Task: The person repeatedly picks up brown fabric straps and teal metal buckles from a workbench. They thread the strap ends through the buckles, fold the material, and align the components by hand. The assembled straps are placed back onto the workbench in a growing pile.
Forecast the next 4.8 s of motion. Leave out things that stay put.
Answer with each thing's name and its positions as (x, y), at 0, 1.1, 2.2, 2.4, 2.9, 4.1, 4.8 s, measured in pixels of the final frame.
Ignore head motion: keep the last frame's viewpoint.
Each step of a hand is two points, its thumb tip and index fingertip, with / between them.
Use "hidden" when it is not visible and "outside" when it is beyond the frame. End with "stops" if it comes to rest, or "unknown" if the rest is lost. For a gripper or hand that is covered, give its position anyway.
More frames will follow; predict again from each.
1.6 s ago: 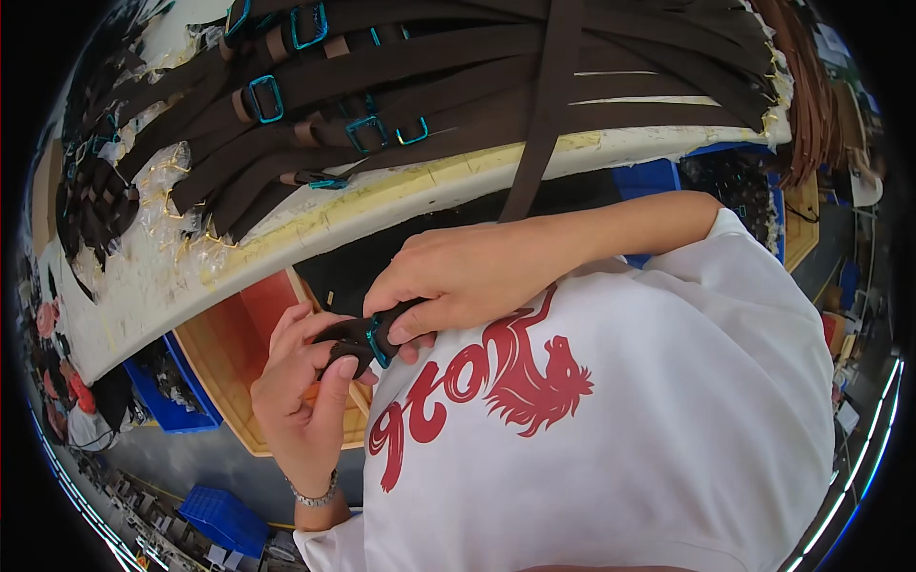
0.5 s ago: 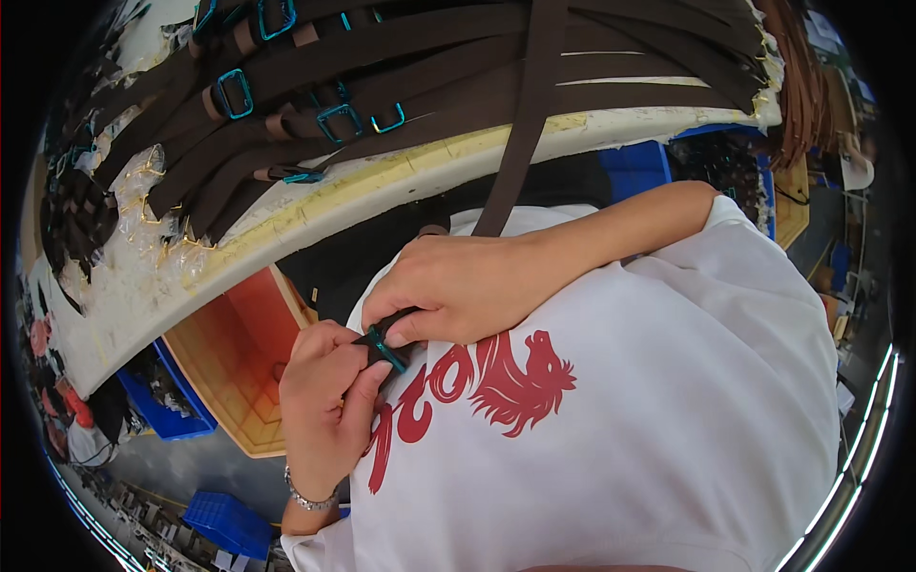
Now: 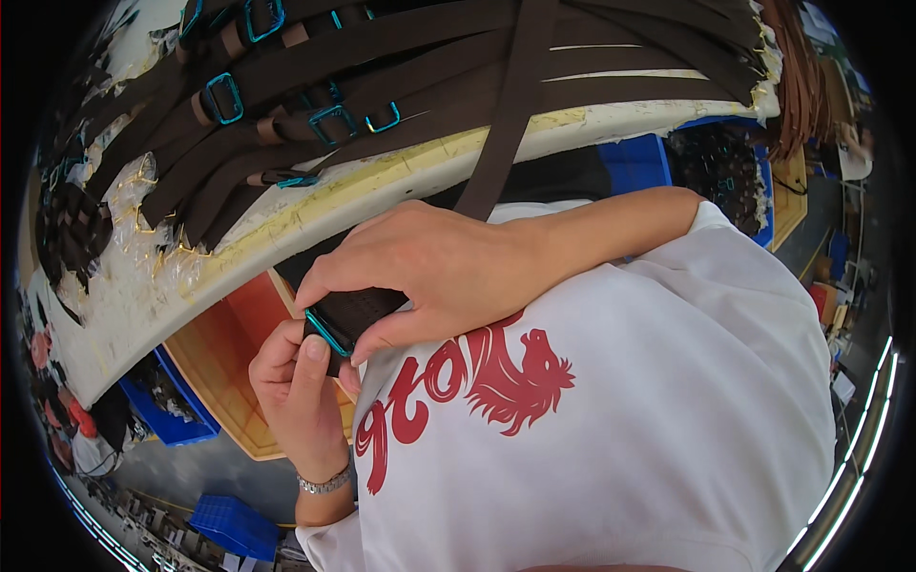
brown fabric strap with teal buckle: (348, 317) (386, 320) (383, 307) (387, 316) (390, 359) (322, 377) (344, 384)
left hand: (311, 335)/(330, 344) (350, 345)/(365, 350) (360, 335)/(369, 330) (342, 332)/(346, 324) (352, 353)/(341, 323) (274, 476)/(299, 471) (300, 495)/(331, 489)
right hand: (374, 354)/(306, 304) (411, 369)/(355, 323) (400, 360)/(363, 299) (404, 364)/(368, 306) (414, 423)/(382, 381) (281, 308)/(299, 354) (290, 299)/(306, 347)

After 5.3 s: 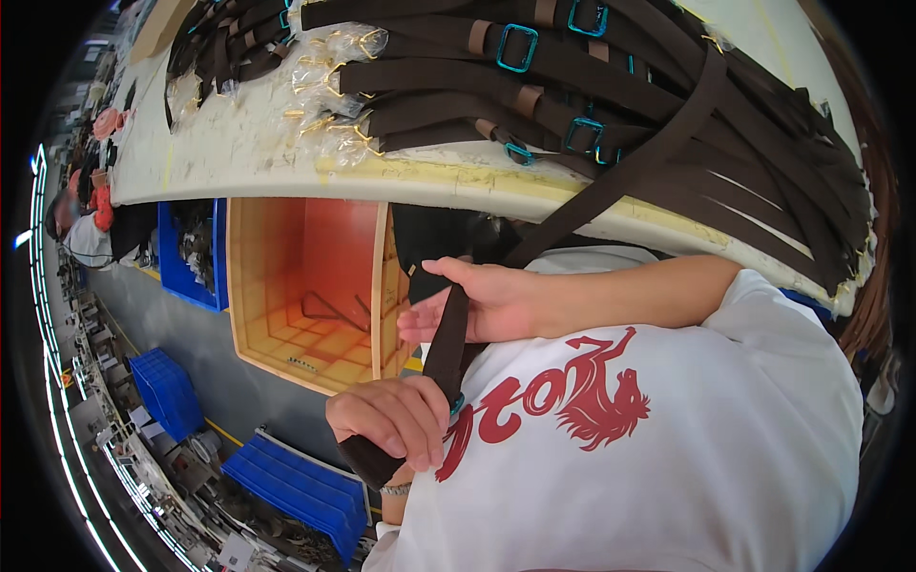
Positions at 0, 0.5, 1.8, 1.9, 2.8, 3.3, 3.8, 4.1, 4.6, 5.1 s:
brown fabric strap with teal buckle: (445, 355) (443, 377) (461, 327) (458, 327) (454, 317) (459, 309) (461, 342) (426, 302) (442, 333) (471, 373)
left hand: (381, 469)/(391, 448) (384, 339)/(403, 336) (425, 316)/(429, 309) (425, 313)/(428, 307) (431, 272)/(442, 272) (418, 255)/(413, 253) (393, 340)/(383, 323) (340, 320)/(366, 344) (327, 322)/(381, 331) (320, 325)/(316, 348)
right hand: (427, 263)/(409, 305) (409, 355)/(446, 370) (401, 310)/(413, 301) (401, 310)/(414, 301) (411, 233)/(412, 270) (419, 251)/(412, 276) (390, 311)/(414, 365) (419, 341)/(422, 283) (442, 373)/(446, 340) (521, 405)/(519, 380)

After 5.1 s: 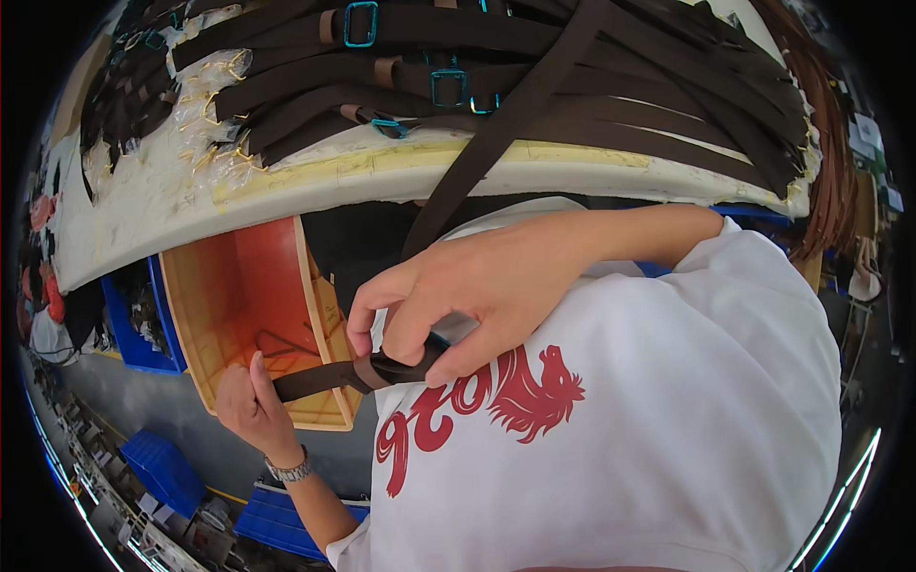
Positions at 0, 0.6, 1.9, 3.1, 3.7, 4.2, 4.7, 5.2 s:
brown fabric strap with teal buckle: (401, 366) (401, 288) (428, 389) outside outside (534, 26) hidden hidden
left hand: (251, 356)/(255, 380) (391, 347)/(361, 330) (424, 416)/(388, 374) unknown
right hand: (448, 387)/(442, 360) (394, 324)/(397, 295) (479, 415)/(549, 390) outside/(731, 4) (773, 62)/(783, 72) (583, 42)/(570, 3) (583, 41)/(570, 3) outside

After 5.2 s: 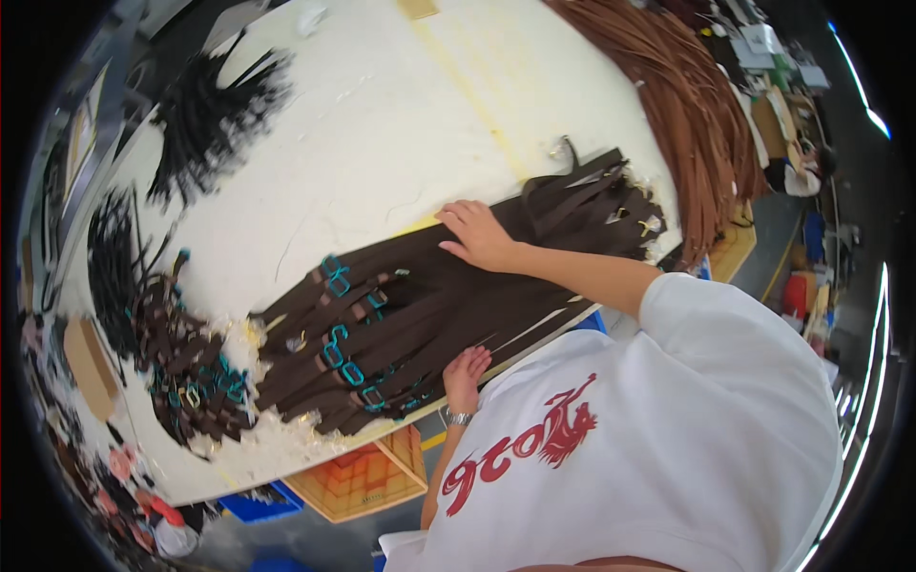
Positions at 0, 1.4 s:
left hand: (467, 350)/(475, 349) (355, 170)/(354, 170)
right hand: (445, 246)/(441, 216) (536, 180)/(534, 173)

